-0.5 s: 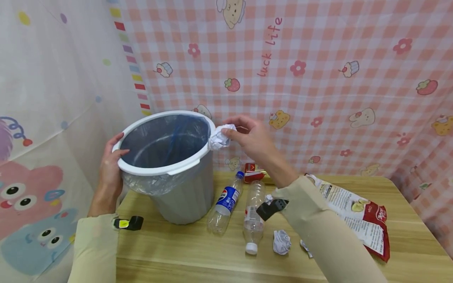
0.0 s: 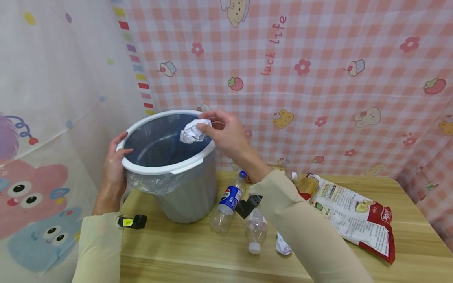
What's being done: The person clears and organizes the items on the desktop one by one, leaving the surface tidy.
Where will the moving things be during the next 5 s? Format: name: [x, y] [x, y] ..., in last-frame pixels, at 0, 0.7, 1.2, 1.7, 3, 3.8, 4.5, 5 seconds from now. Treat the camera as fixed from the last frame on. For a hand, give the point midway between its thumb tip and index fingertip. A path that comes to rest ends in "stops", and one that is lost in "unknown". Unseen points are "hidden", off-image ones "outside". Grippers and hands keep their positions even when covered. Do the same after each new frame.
crumpled white paper ball: [193, 131] [186, 138] [185, 139] [192, 154] hidden hidden hidden hidden
right hand: [199, 123] [192, 131] [192, 131] [190, 134] [260, 146] [299, 165] [306, 173] [306, 174]

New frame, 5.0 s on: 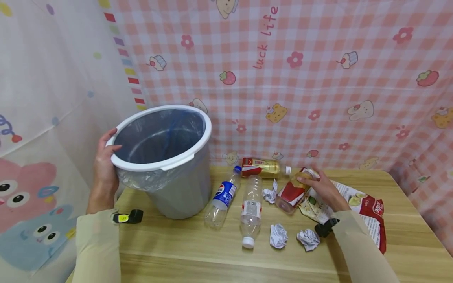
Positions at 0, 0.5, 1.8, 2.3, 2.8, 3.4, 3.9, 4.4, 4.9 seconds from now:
red and gold label tea bottle: [294, 191] [294, 190] [303, 184] [301, 176] [294, 172] [281, 157] [270, 153] [267, 150] [258, 145]
right hand: [300, 169] [300, 170] [314, 164] [312, 154] [306, 148] [298, 133] [289, 127] [283, 124] [273, 118]

